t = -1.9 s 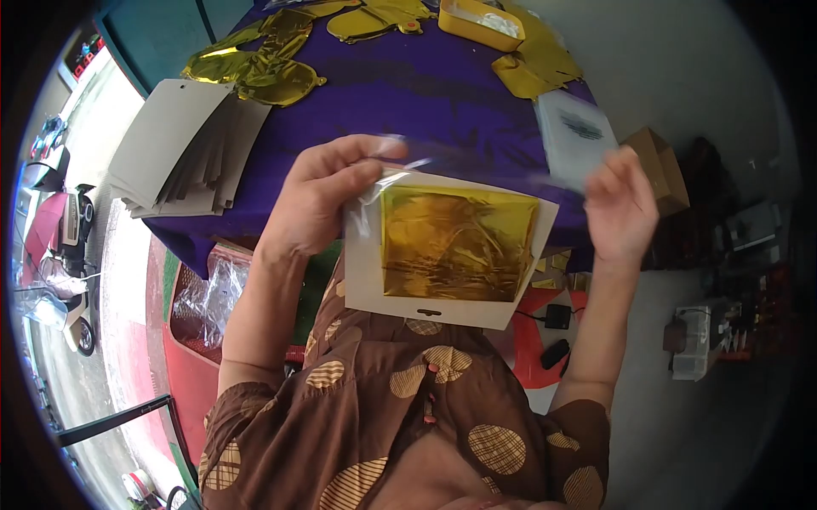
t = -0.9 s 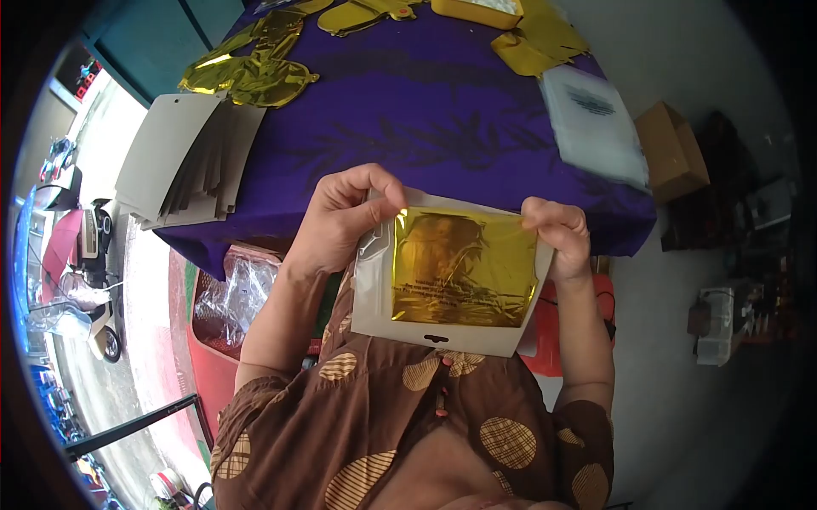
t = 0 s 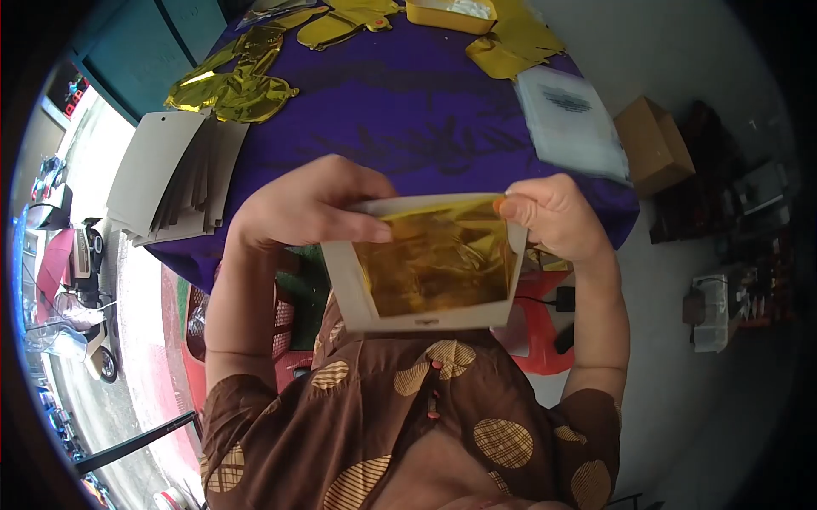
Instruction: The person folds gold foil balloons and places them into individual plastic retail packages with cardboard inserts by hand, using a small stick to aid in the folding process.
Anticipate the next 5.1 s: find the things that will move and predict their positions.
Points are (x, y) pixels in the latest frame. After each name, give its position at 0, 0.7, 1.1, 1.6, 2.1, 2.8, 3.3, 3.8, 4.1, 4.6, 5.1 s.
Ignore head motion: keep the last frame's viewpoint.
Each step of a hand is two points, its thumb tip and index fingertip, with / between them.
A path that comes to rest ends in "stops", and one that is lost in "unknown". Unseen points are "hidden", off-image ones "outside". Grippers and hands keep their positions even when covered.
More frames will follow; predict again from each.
packaged gold balloon with cardboard insert: (430, 259) (463, 62) (440, 80) (696, 125) (648, 200) hidden hidden hidden hidden hidden hidden
gold foil letter A balloon: (234, 83) (234, 83) (234, 83) (234, 83) (234, 83) (234, 83) (234, 83) (227, 83) (231, 87) (255, 86) outside
left hand: (384, 233)/(390, 216) (355, 84)/(324, 38) (389, 93)/(385, 74) (324, 130)/(329, 115) (315, 159)/(325, 150) (406, 212)/(412, 179) (221, 323)/(218, 313) (103, 276)/(92, 280) (72, 181)/(72, 197) (229, 97)/(219, 101) (230, 104)/(218, 67)
right hand: (506, 200)/(502, 215) (525, 64)/(536, 63) (509, 53)/(505, 44) (723, 173)/(719, 173) (670, 224)/(663, 230) (449, 98)/(373, 130) (264, 128)/(256, 116) (256, 114)/(258, 113) (249, 96)/(262, 96) (252, 49)/(260, 53) outside

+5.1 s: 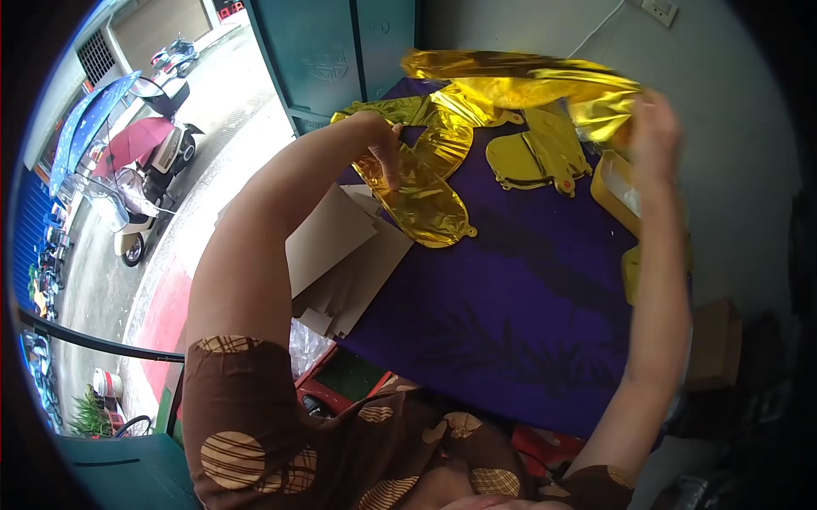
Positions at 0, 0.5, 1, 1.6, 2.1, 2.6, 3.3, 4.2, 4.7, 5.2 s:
gold foil letter A balloon: (536, 84) (707, 188) (582, 315) (535, 266) (615, 271) (536, 306) (520, 293) (515, 298) stops
left hand: (395, 189)/(395, 124) (399, 177)/(412, 128) (572, 262)/(528, 316) (554, 297)/(552, 287) (618, 266)/(566, 233) (489, 251)/(487, 254) (483, 279)/(469, 243) (443, 329)/(450, 290) (430, 267)/(425, 259) (296, 379)/(295, 377)
right hand: (635, 97)/(635, 90) (789, 234)/(784, 220) (563, 401)/(566, 396) (626, 306)/(664, 263) (734, 357)/(708, 352) (616, 313)/(615, 304) (586, 279)/(601, 242) (575, 320)/(586, 270) (620, 310)/(628, 280) (573, 401)/(590, 354)

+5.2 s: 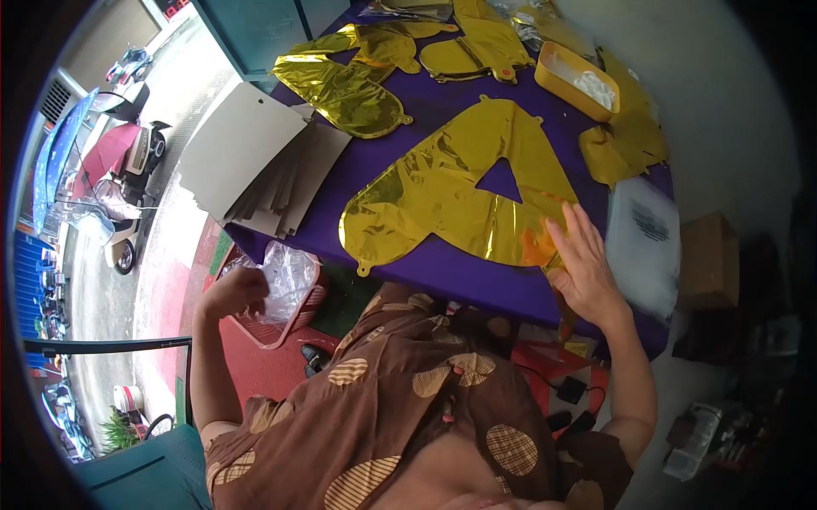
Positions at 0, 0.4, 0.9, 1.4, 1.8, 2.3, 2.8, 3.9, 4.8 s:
left hand: (263, 298)/(263, 296) (168, 245)/(166, 249) (133, 202)/(117, 199) (150, 208)/(164, 224) (220, 254)/(229, 268) (227, 13)/(227, 0) (426, 37)/(421, 42) (436, 55)/(431, 48) (443, 51)/(436, 52)
right hand: (544, 275)/(554, 223) (484, 228)/(498, 181) (483, 217)/(504, 168) (505, 192)/(516, 162) (489, 145)/(490, 114) (456, 73)/(457, 68) (456, 66)/(455, 67) (456, 48)/(463, 62) (465, 58)/(459, 52)

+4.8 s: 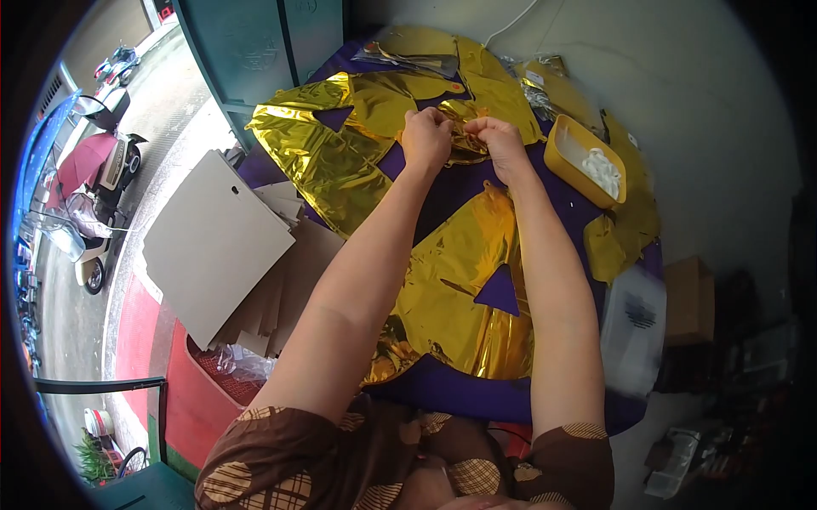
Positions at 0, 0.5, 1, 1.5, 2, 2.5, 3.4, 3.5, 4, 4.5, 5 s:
gold foil bottle-shaped balloon: (470, 124) (471, 117) (485, 109) (494, 88) (507, 82) (562, 72) (727, 182) (720, 179) (591, 280) (489, 328) (483, 344)
left hand: (450, 123)/(442, 124) (450, 125)/(444, 120) (447, 131)/(443, 117) (502, 128)/(498, 118) (502, 143)/(495, 141) (514, 123)/(500, 83) (502, 95)/(486, 80) (502, 92)/(487, 79) (507, 243)/(472, 310) (404, 372)/(423, 363) (402, 376)/(422, 362)
right hand: (475, 135)/(468, 126) (462, 131)/(464, 136) (506, 100)/(505, 110) (510, 94)/(507, 99) (526, 77)/(524, 81) (599, 61)/(594, 59) (775, 186)/(775, 167) (777, 192)/(773, 176) (607, 368)/(603, 362) (453, 457)/(453, 446) (545, 348)/(561, 315)

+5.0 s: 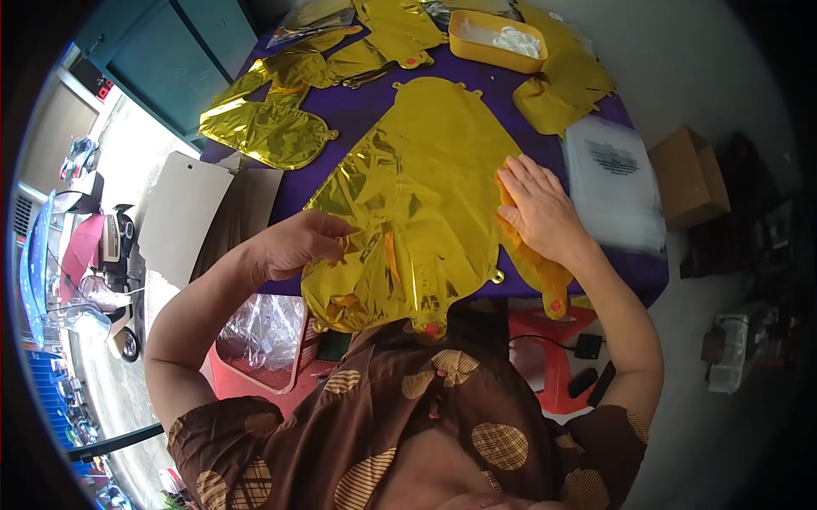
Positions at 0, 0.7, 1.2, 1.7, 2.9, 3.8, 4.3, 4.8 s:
gold foil bottle-shaped balloon: (415, 208) (423, 201) (414, 201) (417, 201) (425, 193) stops
gold foil goblet-shaped balloon: (569, 73) (569, 73) (569, 73) (569, 73) (569, 73) (620, 42) (674, 69) (670, 115)
left hand: (344, 260)/(368, 247) (344, 236)/(360, 230) (335, 236)/(352, 239) (340, 233)/(357, 236) (365, 185)/(344, 159) (494, 62)/(484, 63) unknown
right hand: (502, 208)/(507, 170) (523, 202)/(522, 171) (523, 198)/(521, 169) (524, 197)/(521, 168) (535, 166)/(536, 136) outside unknown

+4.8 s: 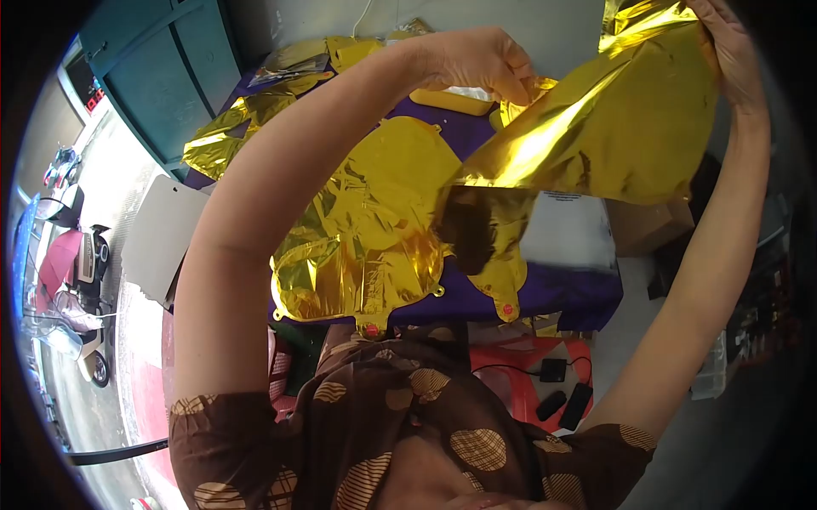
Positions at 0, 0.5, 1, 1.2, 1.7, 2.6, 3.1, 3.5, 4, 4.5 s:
gold foil goblet-shaped balloon: (597, 134) (546, 50) (363, 209) (358, 214) (359, 231) (348, 234) (354, 240) (350, 224) (379, 203) (379, 215)
left hand: (519, 100)/(524, 101) (412, 43)/(408, 27) (342, 170)/(346, 158) (332, 182)/(335, 168) (329, 188)/(330, 182) (333, 190)/(323, 186) (346, 179)/(335, 181) (356, 148)/(381, 142) (364, 135)/(369, 128) (335, 167)/(345, 146)
right hand: outside (669, 44)/(669, 14) (376, 319)/(354, 306) (372, 332)/(359, 319) (431, 255)/(426, 246) (446, 229)/(450, 211) (433, 237)/(438, 213) (420, 190)/(425, 181) (445, 207)/(447, 221) (440, 214)/(449, 229)

